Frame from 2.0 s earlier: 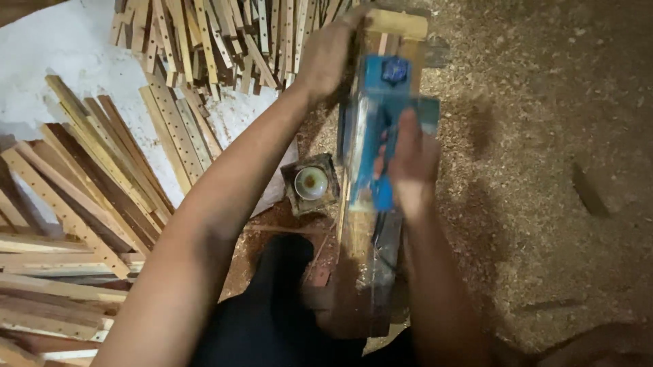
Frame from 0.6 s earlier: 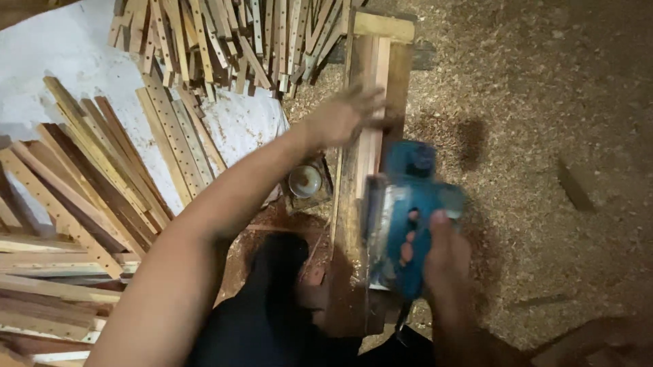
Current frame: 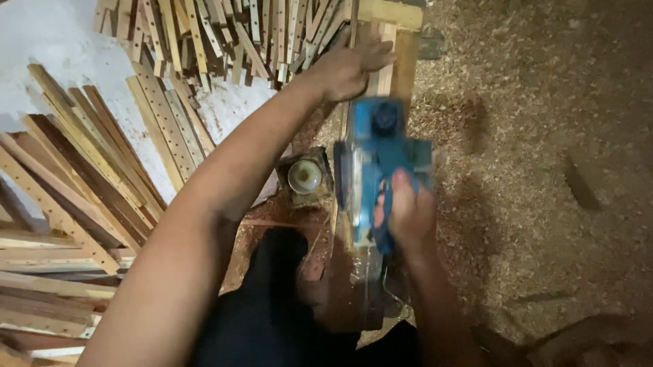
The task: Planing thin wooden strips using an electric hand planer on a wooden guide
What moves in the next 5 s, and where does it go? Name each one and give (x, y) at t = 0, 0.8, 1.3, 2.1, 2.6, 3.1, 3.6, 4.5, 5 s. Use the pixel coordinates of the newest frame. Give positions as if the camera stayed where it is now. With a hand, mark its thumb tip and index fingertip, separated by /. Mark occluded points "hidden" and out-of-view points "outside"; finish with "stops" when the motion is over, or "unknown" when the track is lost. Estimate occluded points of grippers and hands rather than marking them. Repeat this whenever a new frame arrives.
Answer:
blue electric hand planer: (384, 171) (412, 69) (436, 160) (405, 223) (378, 193) (377, 153) (390, 41) (395, 77) (394, 75)
bunch of pinkish drilled wooden strips: (377, 92) (366, 139) (342, 127) (366, 114) (374, 100) (372, 67) (360, 135) (319, 86) (289, 81)
left hand: (366, 67)/(403, 58) (331, 89)/(336, 85) (337, 131)/(338, 129) (370, 128)/(387, 102) (353, 91)/(387, 71) (355, 46)/(370, 19) (314, 83)/(311, 53) (333, 122)/(311, 104) (306, 112)/(298, 98)
right hand: (399, 176)/(385, 193) (472, 16)/(442, 52) (476, 124)/(446, 154) (435, 227)/(409, 230) (396, 193)/(375, 209) (400, 148)/(385, 166) outside/(406, 9) (418, 36)/(440, 37) (297, 167)/(297, 163)

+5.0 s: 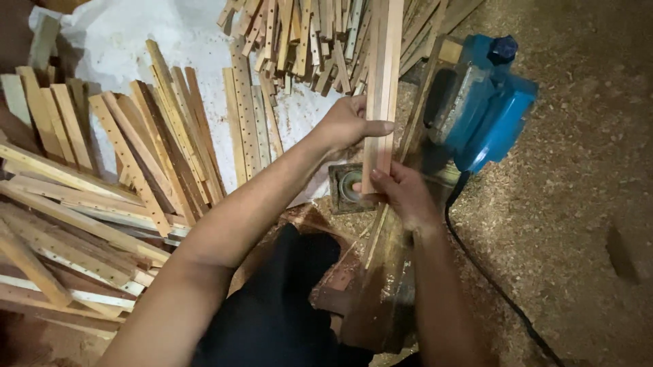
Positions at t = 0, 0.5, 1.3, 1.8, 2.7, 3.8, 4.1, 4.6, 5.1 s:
blue electric hand planer: (482, 107) (482, 107) (482, 107) (482, 107) (478, 225) (444, 157) (457, 92) (510, 123) (477, 122)
bunch of pinkish drilled wooden strips: (382, 97) (377, 96) (388, 96) (417, 64) (430, 143) (460, 80) (460, 80) (431, 141) (396, 110)
left hand: (392, 126)/(383, 113) (383, 120)/(378, 113) (395, 124)/(393, 115) (414, 130)/(394, 106) (434, 152)/(432, 123) (433, 49)/(448, 39) (400, 70)/(398, 58) (438, 157)/(405, 152) (394, 145)/(385, 141)
right hand: (372, 173)/(369, 170) (367, 172)/(372, 172) (361, 179)/(367, 172) (370, 185)/(382, 186) (517, 218)/(486, 219) (483, 145)/(454, 166) (514, 56)/(475, 71) (593, 84)/(535, 106) (541, 103)/(534, 106)

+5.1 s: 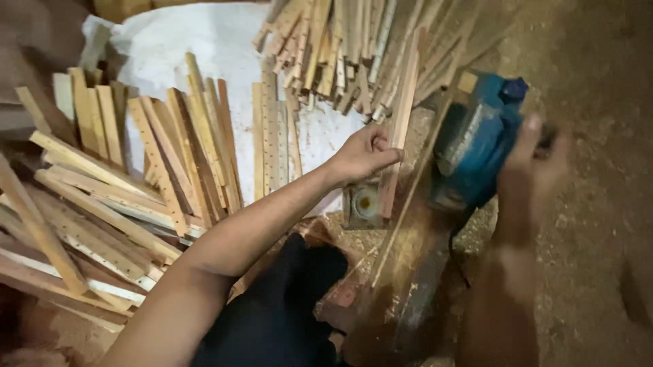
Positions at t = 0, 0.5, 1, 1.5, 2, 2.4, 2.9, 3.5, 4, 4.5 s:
blue electric hand planer: (480, 141) (468, 148) stops
bunch of pinkish drilled wooden strips: (401, 122) (311, 25) hidden hidden hidden hidden hidden hidden hidden hidden
light yellow drilled wooden strip: (258, 143) (258, 143) (258, 143) (240, 142) (238, 132) (258, 126) (219, 132) (221, 119) (230, 124) (228, 128)
pale tan wooden strip: hidden hidden hidden (212, 125) (212, 125) (212, 125) (212, 125) (233, 143) (239, 128) (238, 131)
yellow drilled wooden strip: (203, 110) (203, 110) (203, 110) (203, 110) (203, 110) (203, 110) (203, 110) (203, 110) (198, 99) (230, 124)
dark brown wooden strip: (230, 141) (230, 141) (230, 141) (230, 141) (230, 141) (230, 141) (201, 126) (183, 125) stops
left hand: (398, 156)/(390, 151) (326, 29)/(292, 10) (252, 95)/(253, 90) (252, 158)/(239, 152) (258, 143)/(255, 140) (266, 148)/(261, 144) (214, 154)/(202, 150) (229, 164)/(225, 154) (204, 142)/(201, 143) (239, 161)/(232, 156)
right hand: (534, 120)/(529, 124) (316, 69)/(330, 36) (301, 132)/(309, 126) (266, 183)/(272, 173) (282, 163)/(288, 165) (277, 167)/(294, 159) (235, 176)/(232, 178) (237, 176)/(240, 176) (231, 179)/(238, 181) (221, 183)/(236, 182)

